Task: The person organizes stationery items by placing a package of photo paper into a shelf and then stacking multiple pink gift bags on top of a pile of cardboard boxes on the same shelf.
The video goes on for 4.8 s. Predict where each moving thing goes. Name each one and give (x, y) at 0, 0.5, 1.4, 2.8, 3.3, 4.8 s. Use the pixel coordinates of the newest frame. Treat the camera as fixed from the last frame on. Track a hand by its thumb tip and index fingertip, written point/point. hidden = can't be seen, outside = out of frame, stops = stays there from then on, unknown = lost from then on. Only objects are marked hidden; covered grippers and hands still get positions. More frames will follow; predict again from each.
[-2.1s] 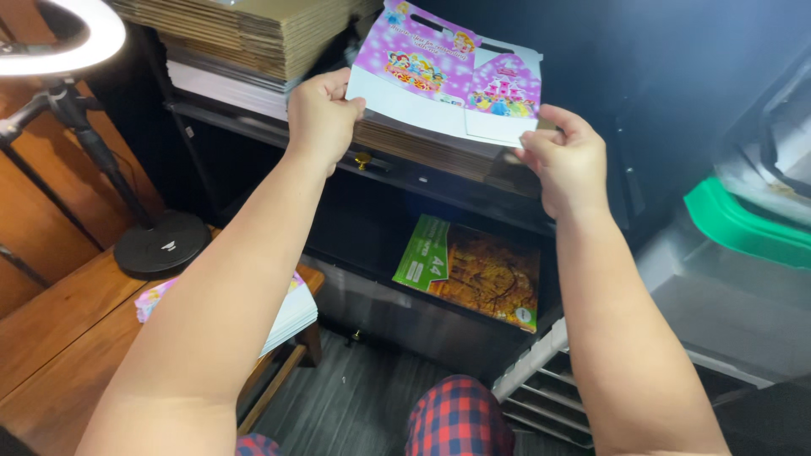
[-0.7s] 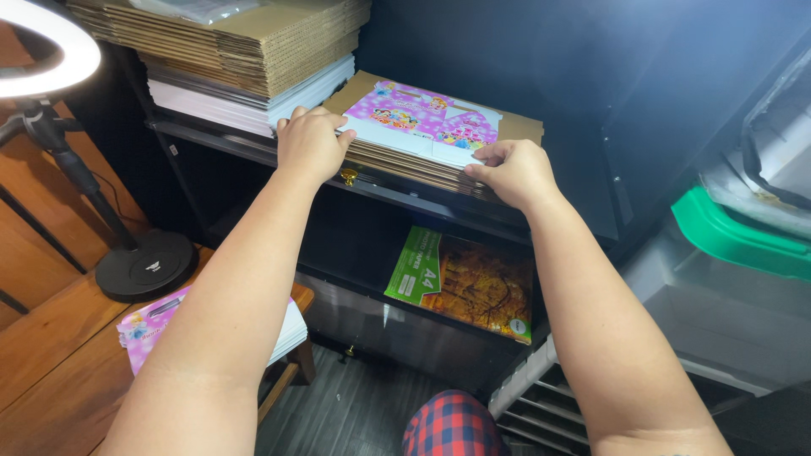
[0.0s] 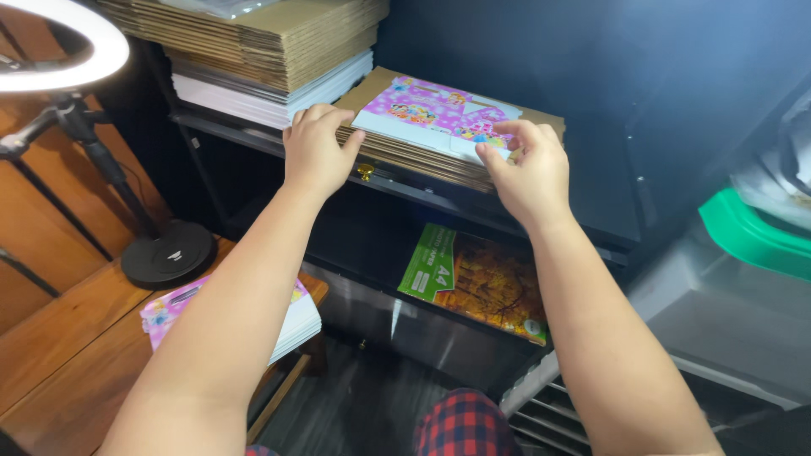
pink princess gift bag: (167, 314) (167, 314) (167, 314) (106, 365) (86, 374) (95, 329)
left hand: (360, 134)/(351, 117) (193, 335)/(192, 328) (180, 395)/(156, 381) (161, 386)/(139, 374) (122, 415)/(101, 398) (114, 365)/(98, 336)
right hand: (482, 148)/(497, 130) (346, 249)/(343, 241) (292, 324)/(306, 302) (292, 324)/(301, 308) (280, 332)/(287, 314) (320, 296)/(322, 276)

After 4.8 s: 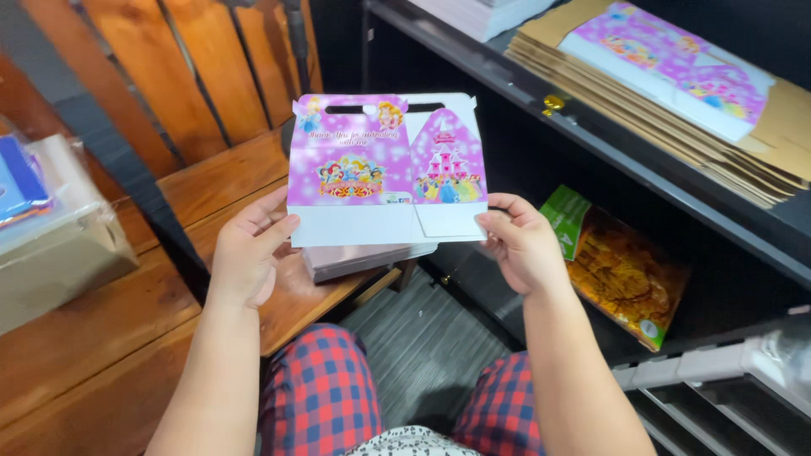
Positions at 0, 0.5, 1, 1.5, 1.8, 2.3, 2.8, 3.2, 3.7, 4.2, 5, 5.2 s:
pink princess gift bag: (387, 170) (583, 66) (705, 32) (669, 45) (656, 59) (654, 64) (658, 60) (659, 61) (643, 60) stops
left hand: (301, 218)/(290, 190) (478, 101)/(470, 55) (613, 48)/(600, 1) (599, 43)/(594, 8) (588, 53)/(584, 25) (591, 58)/(584, 36) (600, 52)/(594, 34) (586, 54)/(588, 54) (575, 56)/(581, 22) (347, 215)/(344, 204) (322, 257)/(303, 242) (322, 257)/(303, 242)
right hand: (478, 217)/(482, 198) (696, 164)/(708, 147) (805, 108)/outside (765, 96)/(778, 87) (753, 113)/(755, 103) (752, 121)/(748, 113) (734, 113)/(741, 100) (709, 131)/(705, 119) (713, 116)/(724, 101) (497, 195)/(497, 187) (414, 239)/(427, 224) (417, 236)/(432, 220)

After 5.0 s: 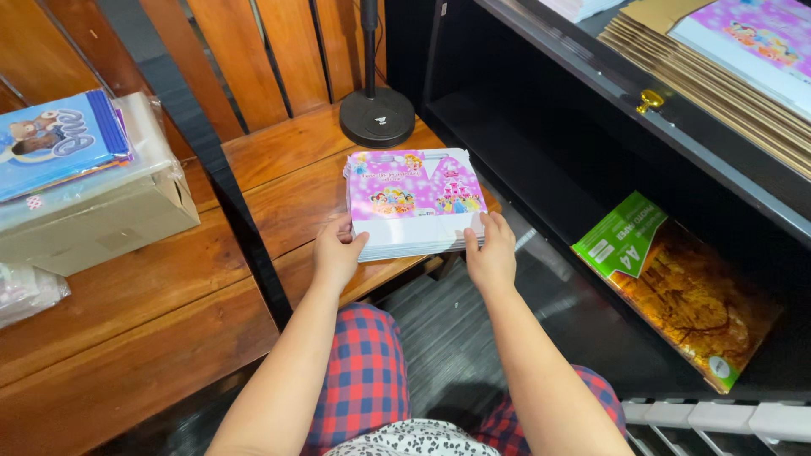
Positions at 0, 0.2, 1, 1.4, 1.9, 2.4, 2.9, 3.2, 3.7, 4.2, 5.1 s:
pink princess gift bag: (413, 199) (413, 199) (414, 194) (411, 192) (399, 187) (397, 184) (452, 141) (604, 98) outside outside outside
left hand: (370, 235)/(354, 218) (371, 236)/(354, 218) (366, 231)/(355, 216) (353, 229)/(344, 221) (335, 230)/(326, 221) (326, 226)/(317, 215) (345, 188)/(334, 175) (459, 157)/(446, 122) (735, 63)/(715, 11) outside (722, 34)/(710, 19)
right hand: (468, 230)/(482, 216) (470, 227)/(489, 213) (465, 230)/(488, 213) (470, 223)/(486, 209) (473, 217)/(484, 203) (474, 224)/(480, 201) (553, 205)/(571, 167) (731, 203)/(766, 157) outside outside outside

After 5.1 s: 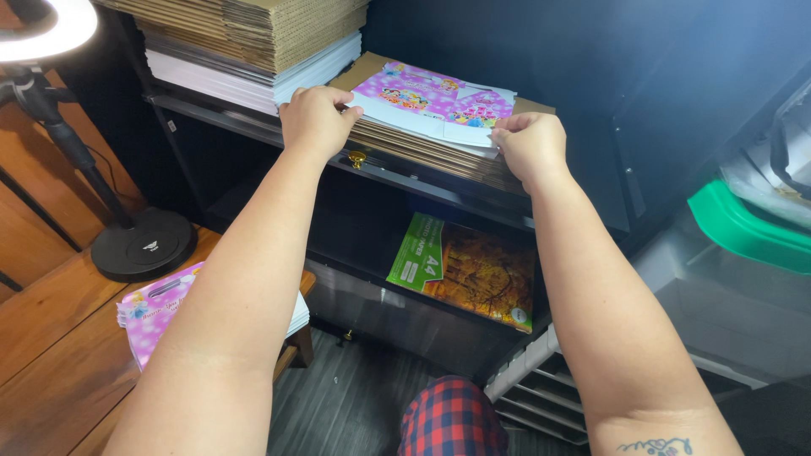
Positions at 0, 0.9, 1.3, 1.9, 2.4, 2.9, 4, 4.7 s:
pink princess gift bag: (152, 310) (152, 310) (152, 310) (152, 310) (152, 310) (152, 310) (54, 367) (63, 358)
left hand: (361, 109)/(353, 99) (364, 113)/(357, 106) (362, 113)/(361, 114) (313, 120)/(308, 110) (139, 350)/(132, 343) (159, 382)/(123, 373) (140, 377)/(124, 362) (160, 371)/(147, 365)
right hand: (497, 132)/(494, 132) (499, 144)/(494, 148) (498, 144)/(493, 147) (494, 107)/(492, 91) (319, 231)/(315, 222) (263, 319)/(269, 297) (264, 329)/(277, 310) (264, 328)/(277, 309)

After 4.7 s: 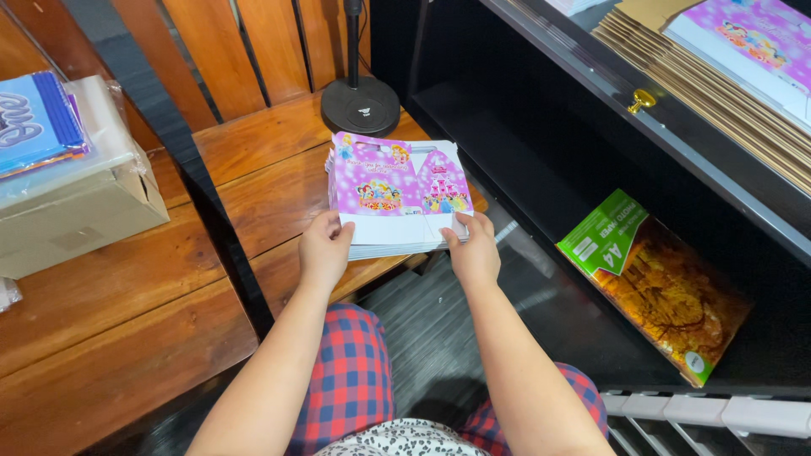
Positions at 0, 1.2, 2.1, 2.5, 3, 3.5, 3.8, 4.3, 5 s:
pink princess gift bag: (400, 190) (411, 177) (708, 86) outside outside outside outside outside (773, 58)
left hand: (354, 224)/(346, 214) (345, 225)/(338, 207) (527, 149)/(522, 90) (737, 48)/outside (782, 19)/outside (736, 46)/(722, 5) (725, 55)/(710, 17) (728, 54)/(708, 25) (674, 36)/(685, 15)
right hand: (444, 231)/(458, 218) (483, 226)/(495, 208) (804, 213)/outside outside outside outside outside outside outside

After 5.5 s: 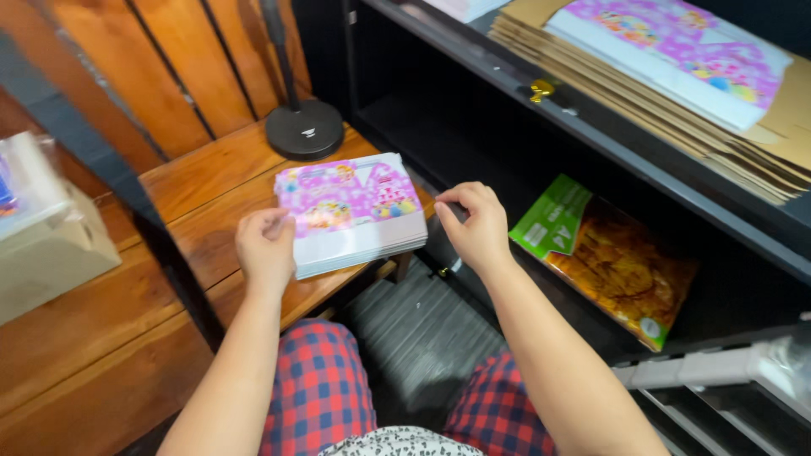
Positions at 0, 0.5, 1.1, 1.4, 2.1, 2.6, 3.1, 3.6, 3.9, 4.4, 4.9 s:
pink princess gift bag: (350, 210) (350, 210) (350, 210) (350, 210) (350, 210) (350, 210) (322, 205) (317, 203) (311, 199) (297, 201) (278, 184)
left hand: (290, 222)/(285, 214) (308, 247)/(283, 232) (287, 234)/(279, 225) (290, 221)/(278, 209) (294, 215)/(275, 202) (294, 220)/(281, 206) (289, 214)/(281, 203) (301, 229)/(288, 214) (288, 229)/(276, 213) (268, 239)/(255, 220) (232, 232)/(224, 202)
right hand: (439, 206)/(437, 200) (388, 249)/(392, 233) (385, 250)/(390, 233) (385, 250)/(390, 233) (386, 250)/(391, 234) (386, 250)/(390, 234) (386, 249)/(390, 233) (386, 248)/(390, 232) (398, 225)/(402, 211) (402, 220)/(403, 206) (411, 216)/(417, 191)

